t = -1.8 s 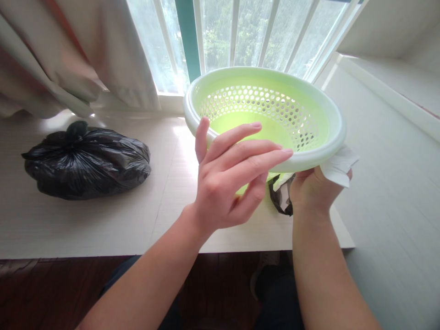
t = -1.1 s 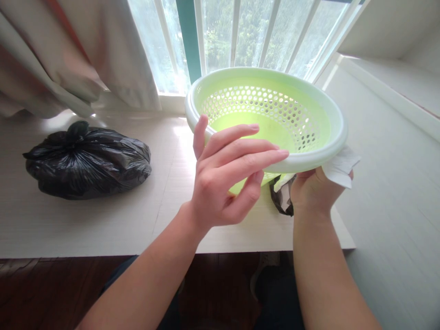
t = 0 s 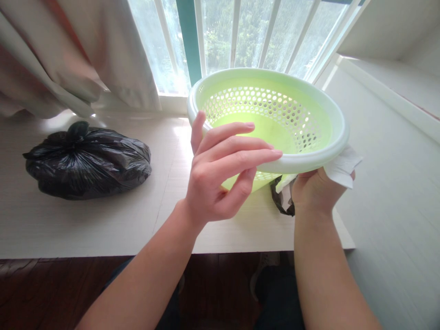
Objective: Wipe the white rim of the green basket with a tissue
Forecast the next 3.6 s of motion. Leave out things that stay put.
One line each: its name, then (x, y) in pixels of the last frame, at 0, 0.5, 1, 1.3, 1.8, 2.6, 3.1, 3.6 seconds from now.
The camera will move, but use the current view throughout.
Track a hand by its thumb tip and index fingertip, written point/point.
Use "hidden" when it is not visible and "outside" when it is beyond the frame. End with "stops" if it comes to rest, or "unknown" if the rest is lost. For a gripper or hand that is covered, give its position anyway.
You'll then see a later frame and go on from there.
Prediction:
green plastic basket with white rim: (267, 127) (265, 128) (262, 128) (261, 128) (255, 127) (260, 127) stops
white tissue: (342, 167) (341, 167) (338, 166) stops
left hand: (249, 165)/(284, 162) (240, 162)/(271, 163) (235, 160)/(261, 160) (232, 157)/(264, 160) (270, 178)/(298, 150) (264, 171)/(293, 157) (255, 167)/(285, 156) (248, 160)/(272, 153)
right hand: (337, 145)/(325, 152) (333, 144)/(322, 154) (332, 143)/(325, 139) (323, 142)/(318, 151) (318, 145)/(314, 154) (322, 142)/(314, 152) (324, 143)/(317, 152) (323, 144)/(318, 151)

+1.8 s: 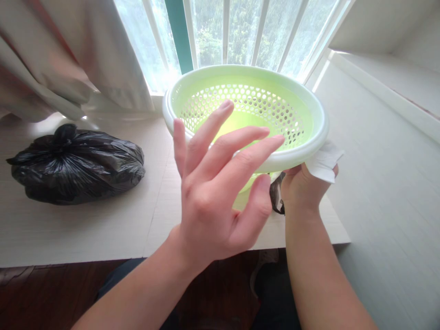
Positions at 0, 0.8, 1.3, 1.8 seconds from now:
left hand: (255, 177)/(283, 147) (251, 170)/(280, 155) (242, 166)/(272, 154) (234, 160)/(260, 152)

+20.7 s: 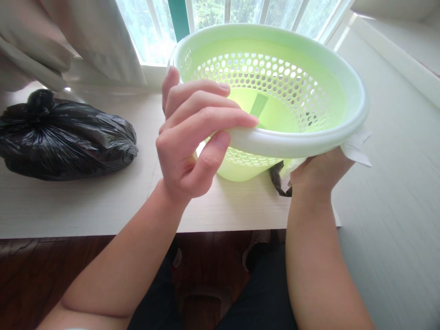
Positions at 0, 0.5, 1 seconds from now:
left hand: (220, 131)/(257, 129) (214, 127)/(251, 128) (207, 128)/(248, 129)

